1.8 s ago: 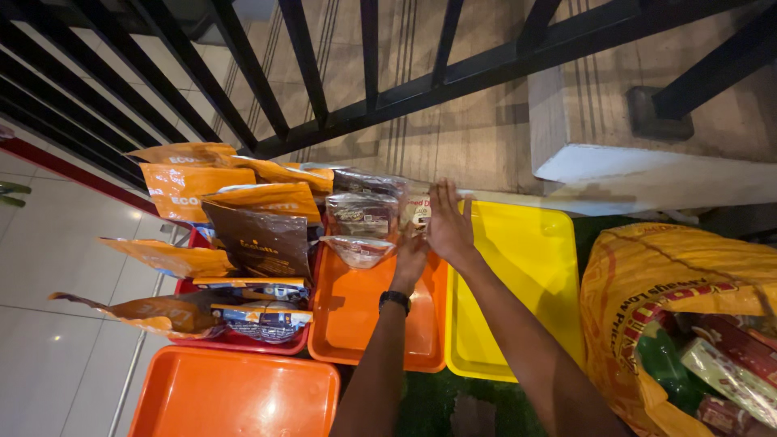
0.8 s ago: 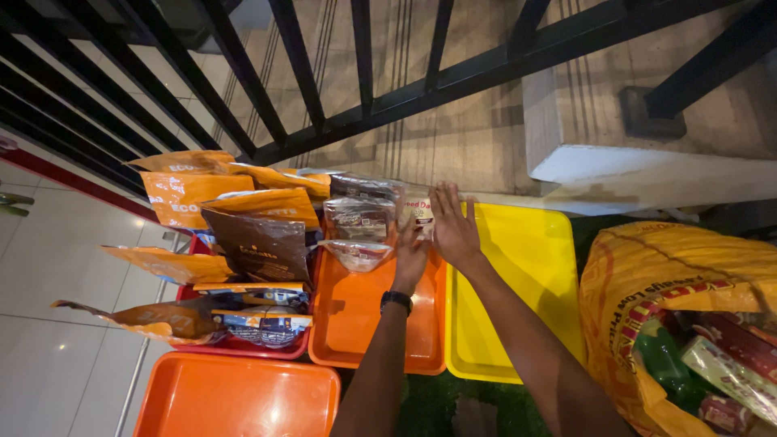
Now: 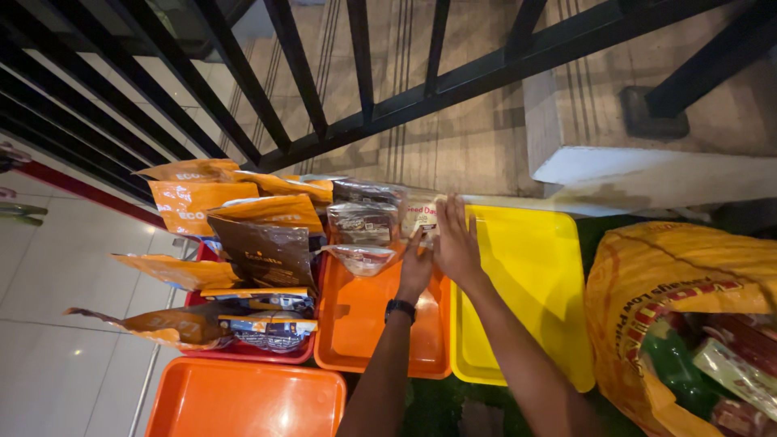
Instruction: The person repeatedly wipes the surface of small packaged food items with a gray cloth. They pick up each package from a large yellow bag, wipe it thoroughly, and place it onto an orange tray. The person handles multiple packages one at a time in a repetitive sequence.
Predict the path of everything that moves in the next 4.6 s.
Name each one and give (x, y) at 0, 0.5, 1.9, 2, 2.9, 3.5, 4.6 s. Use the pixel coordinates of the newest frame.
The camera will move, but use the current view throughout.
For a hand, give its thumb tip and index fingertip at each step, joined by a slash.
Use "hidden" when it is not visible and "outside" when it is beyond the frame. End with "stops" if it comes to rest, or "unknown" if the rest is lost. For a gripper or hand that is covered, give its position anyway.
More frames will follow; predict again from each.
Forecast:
large yellow bag: (690, 330) (690, 330) (690, 330) (690, 330) (690, 330) (690, 330) (775, 341)
left hand: (430, 248)/(421, 226) (435, 258)/(432, 238) unknown
right hand: (438, 239)/(441, 201) (438, 245)/(443, 219) outside outside outside outside outside

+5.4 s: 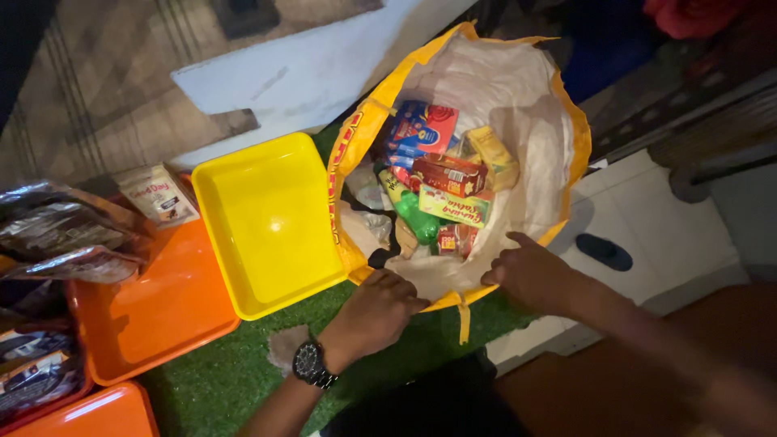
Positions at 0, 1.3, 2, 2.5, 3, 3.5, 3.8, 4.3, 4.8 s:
cream Good Day sachet: hidden hidden hidden hidden hidden hidden hidden (466, 148) (515, 196)
large yellow bag: (455, 176) (449, 195) (441, 189) (441, 189) (421, 194) (417, 192) (422, 190) (424, 191) (445, 186)
light green pudding box: (454, 206) hidden (443, 262) (474, 231) (474, 231) (474, 231) (474, 231) (474, 231) hidden
yellow food pack: (490, 148) (490, 148) (489, 144) (475, 153) (390, 147) (400, 161) stops
yellow food pack: hidden (483, 188) (469, 187) (458, 178) (369, 168) (366, 185) stops
left hand: (403, 315)/(424, 307) (484, 224)/(480, 201) (448, 265)/(453, 244) (461, 175)/(465, 153) (440, 177)/(436, 164) (460, 168)/(460, 158) (461, 150)/(463, 142) (468, 161)/(452, 145) (510, 183)/(504, 169)
right hand: (513, 290)/(498, 289) (505, 192)/(497, 184) (474, 190)/(480, 137) (478, 192)/(474, 168) (470, 217)/(469, 193) (500, 239)/(499, 232) (510, 235)/(502, 219) (523, 227)/(521, 205) (539, 238)/(540, 198)

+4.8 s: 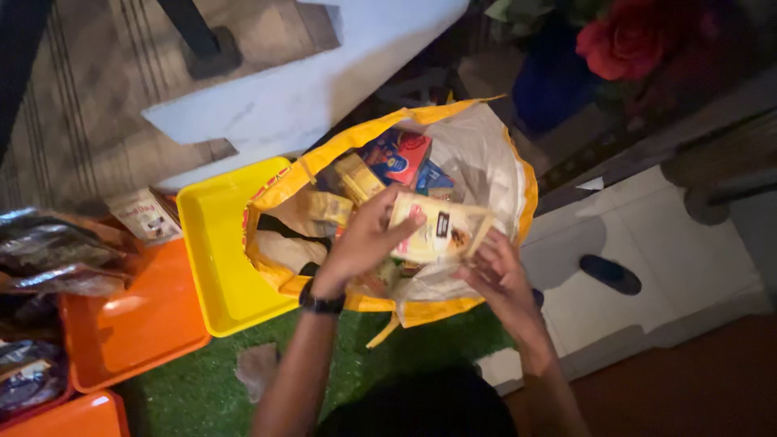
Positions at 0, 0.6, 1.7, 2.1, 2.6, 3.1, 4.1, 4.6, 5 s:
cream Good Day sachet: (439, 231) (412, 297) (352, 408) outside outside outside (139, 361) (102, 350) (80, 374)
gray cloth: (256, 370) (256, 370) (256, 370) (256, 370) (256, 370) (250, 380) (197, 336) (123, 357) (117, 343)
left hand: (425, 220)/(424, 205) (381, 290)/(370, 258) outside/(326, 414) outside outside outside (107, 367)/(145, 346) (70, 375)/(120, 333) (26, 396)/(93, 333)
right hand: (466, 272)/(472, 232) (443, 286)/(436, 277) (376, 373)/(365, 350) outside/(271, 424) (257, 377)/(271, 354) (255, 387)/(263, 365) (189, 341)/(191, 319) (104, 350)/(122, 337) (96, 339)/(113, 322)

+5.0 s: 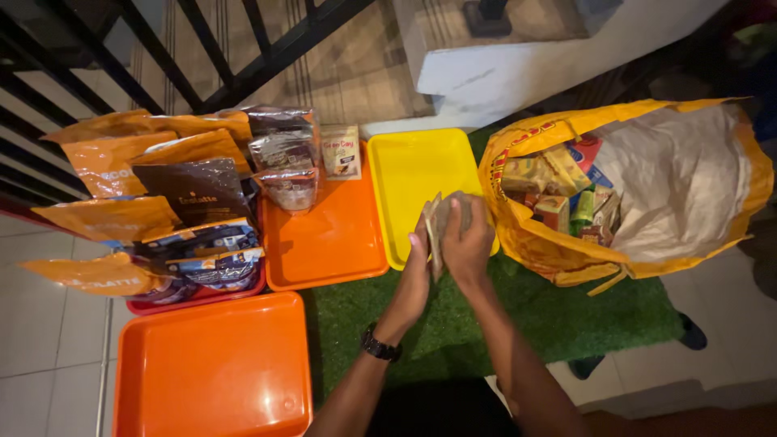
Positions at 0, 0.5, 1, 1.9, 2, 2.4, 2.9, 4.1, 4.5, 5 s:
cream Good Day sachet: (432, 233) (426, 238) (427, 223) (425, 241) (433, 242) (432, 235) (432, 225) (415, 223) (413, 223) (414, 239)
gray cloth: (454, 218) (444, 219) (440, 224) (442, 218) (448, 207) (432, 228) (449, 215) (441, 222) (448, 242) (469, 233)
left hand: (409, 235)/(428, 207) (414, 237)/(429, 208) (420, 245)/(422, 209) (414, 245)/(425, 211) (416, 245)/(421, 210) (416, 242)/(418, 211) (423, 250)/(418, 212) (424, 250)/(405, 221) (417, 250)/(407, 228) (409, 237)/(405, 226)
right hand: (448, 208)/(451, 201) (443, 206)/(445, 203) (442, 210)/(444, 207) (440, 206)/(441, 201) (441, 204)/(443, 199) (435, 211)/(436, 205) (442, 205)/(443, 200) (437, 211)/(440, 204) (451, 235)/(448, 216) (466, 222)/(483, 199)

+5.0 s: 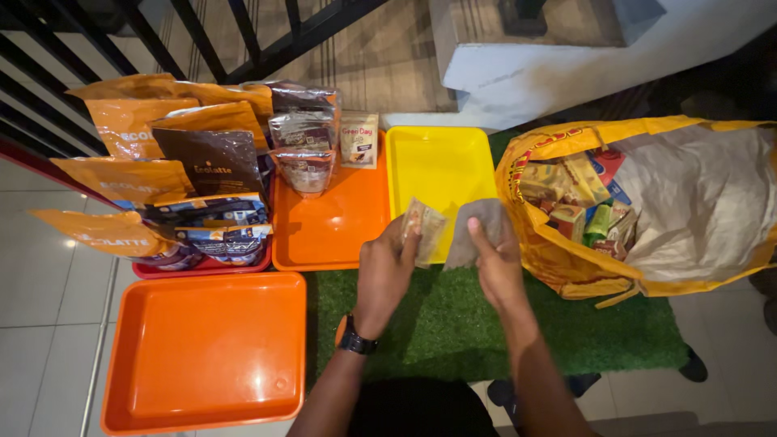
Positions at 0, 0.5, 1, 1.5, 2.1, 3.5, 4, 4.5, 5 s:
cream Good Day sachet: (420, 232) (426, 232) (431, 230) (421, 212) (413, 227) (406, 216) (412, 215) (398, 216) (401, 218)
gray cloth: (475, 232) (450, 220) (447, 217) (423, 224) (422, 225) (420, 230) (433, 217) (415, 235) (415, 238)
left hand: (415, 230)/(411, 219) (428, 241)/(426, 217) (422, 241)/(420, 212) (402, 234)/(416, 211) (386, 232)/(415, 211) (394, 237)/(404, 215) (403, 239)/(408, 217) (387, 234)/(401, 216) (385, 231)/(415, 220)
right hand: (473, 220)/(492, 200) (446, 213)/(444, 217) (437, 216)/(437, 225) (415, 223)/(423, 222) (418, 213)/(424, 220) (412, 218)/(416, 220) (420, 221)/(427, 229) (415, 229)/(415, 225) (414, 226)/(414, 222)

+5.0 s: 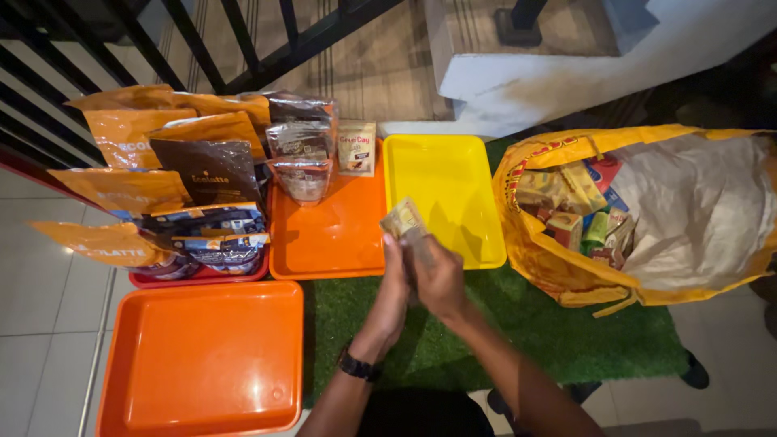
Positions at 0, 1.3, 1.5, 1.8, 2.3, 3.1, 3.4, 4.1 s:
cream Good Day sachet: (403, 226) (401, 225) (405, 223) (408, 218) (410, 232) (405, 229) (402, 230) (416, 244)
gray cloth: (418, 246) (411, 246) (409, 237) (406, 230) (428, 225) (414, 248) (417, 246) (437, 245)
left hand: (388, 240)/(417, 228) (384, 242)/(411, 234) (378, 242)/(402, 226) (379, 247)/(406, 228) (393, 259)/(406, 231) (392, 257)/(404, 235) (389, 255)/(408, 233) (383, 250)/(409, 250)
right hand: (416, 235)/(416, 230) (404, 243)/(404, 230) (401, 234)/(405, 232) (397, 228)/(404, 227) (418, 222)/(419, 227) (412, 236)/(414, 233) (415, 233)/(416, 237) (430, 235)/(427, 240)

